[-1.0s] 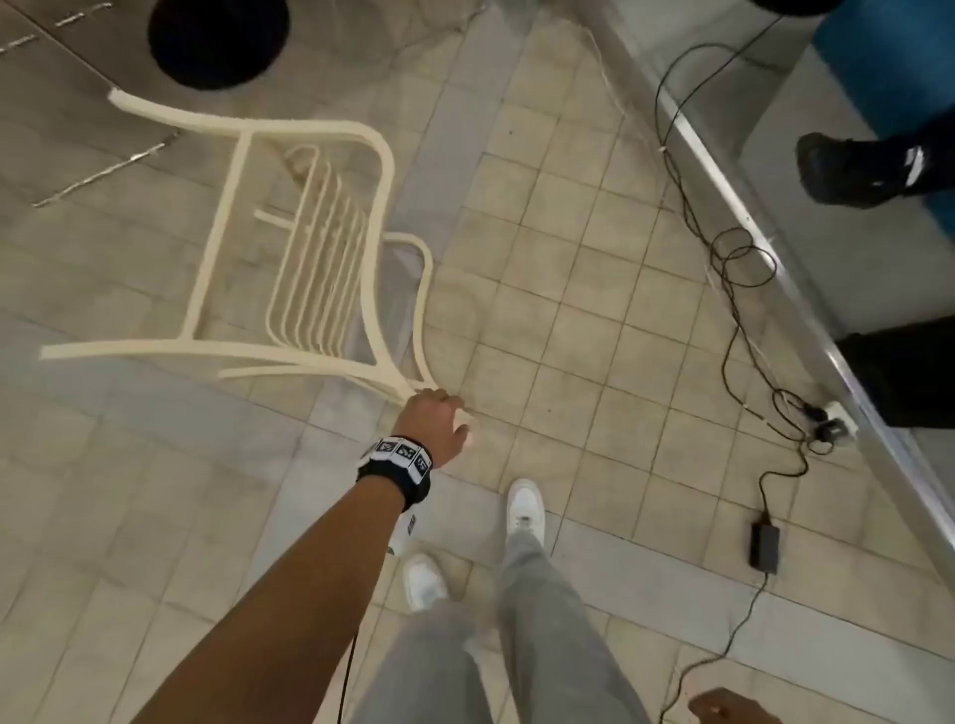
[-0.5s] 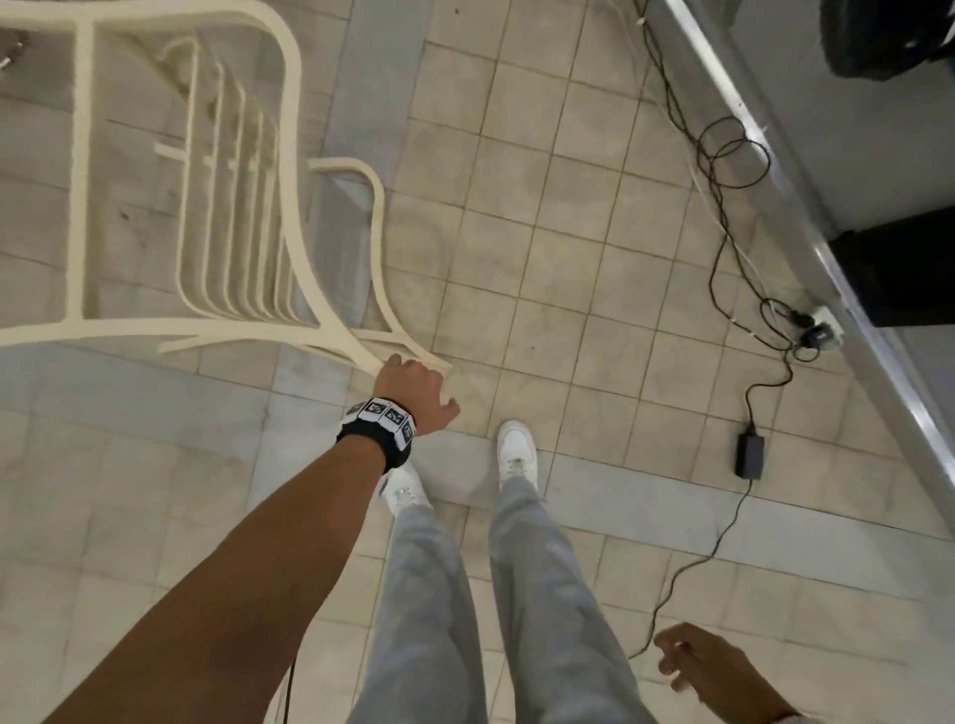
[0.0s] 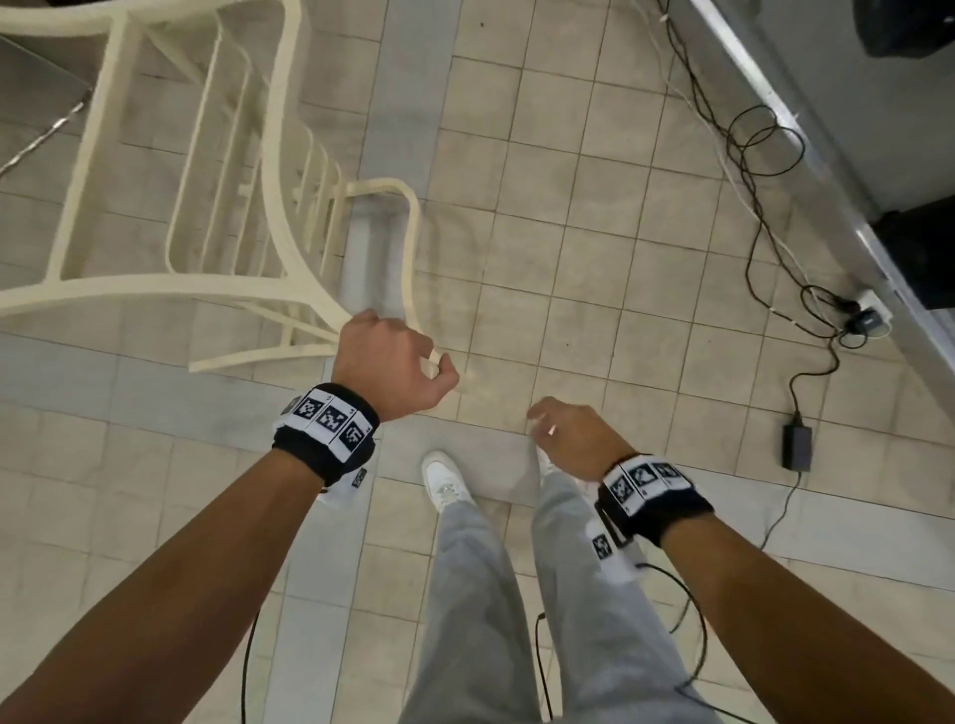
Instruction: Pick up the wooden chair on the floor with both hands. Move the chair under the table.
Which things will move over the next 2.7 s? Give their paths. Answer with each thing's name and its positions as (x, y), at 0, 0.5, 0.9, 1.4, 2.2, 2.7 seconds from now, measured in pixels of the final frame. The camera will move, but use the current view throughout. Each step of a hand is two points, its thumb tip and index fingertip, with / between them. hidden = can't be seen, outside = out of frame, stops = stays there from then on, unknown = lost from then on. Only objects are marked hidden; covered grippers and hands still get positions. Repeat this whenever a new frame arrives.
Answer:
cream slatted wooden chair: (272, 209) (269, 218) (200, 207) (101, 285) (151, 341) (163, 324)
left hand: (446, 355)/(414, 371) (411, 351)/(383, 375) (240, 267)/(229, 329) (264, 413)/(195, 342) (184, 491)/(186, 483) (192, 465)/(196, 449)
right hand: (535, 434)/(531, 423) (462, 389)/(454, 368) (458, 344)/(448, 329) (406, 322)/(390, 323) (398, 302)/(399, 308) (375, 312)/(376, 316)

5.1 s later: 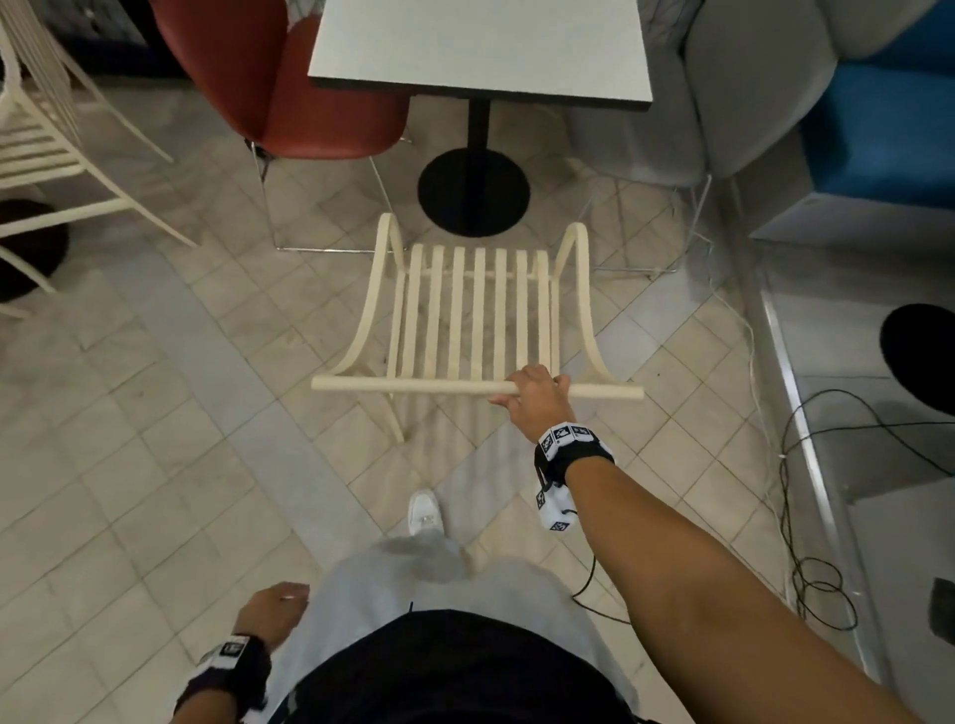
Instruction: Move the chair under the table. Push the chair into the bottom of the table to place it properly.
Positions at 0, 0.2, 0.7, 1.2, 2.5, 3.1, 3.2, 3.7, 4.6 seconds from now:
cream slatted wooden chair: (475, 328) (471, 295) (473, 223) (480, 174) (478, 140) (482, 124) stops
left hand: (305, 600)/(313, 603) (289, 540)/(300, 541) (316, 482)/(326, 491) (373, 423)/(371, 431) (467, 202)/(458, 208) (458, 163)/(444, 165) (455, 166)/(440, 167) (446, 163)/(430, 169) (443, 167)/(427, 171)
right hand: (492, 394)/(510, 391) (489, 359)/(507, 357) (491, 283)/(506, 284) (494, 229)/(512, 232) (520, 207)/(530, 209) (508, 177)/(519, 179) (516, 177)/(525, 177) (557, 174)/(563, 170) (552, 182)/(558, 178)

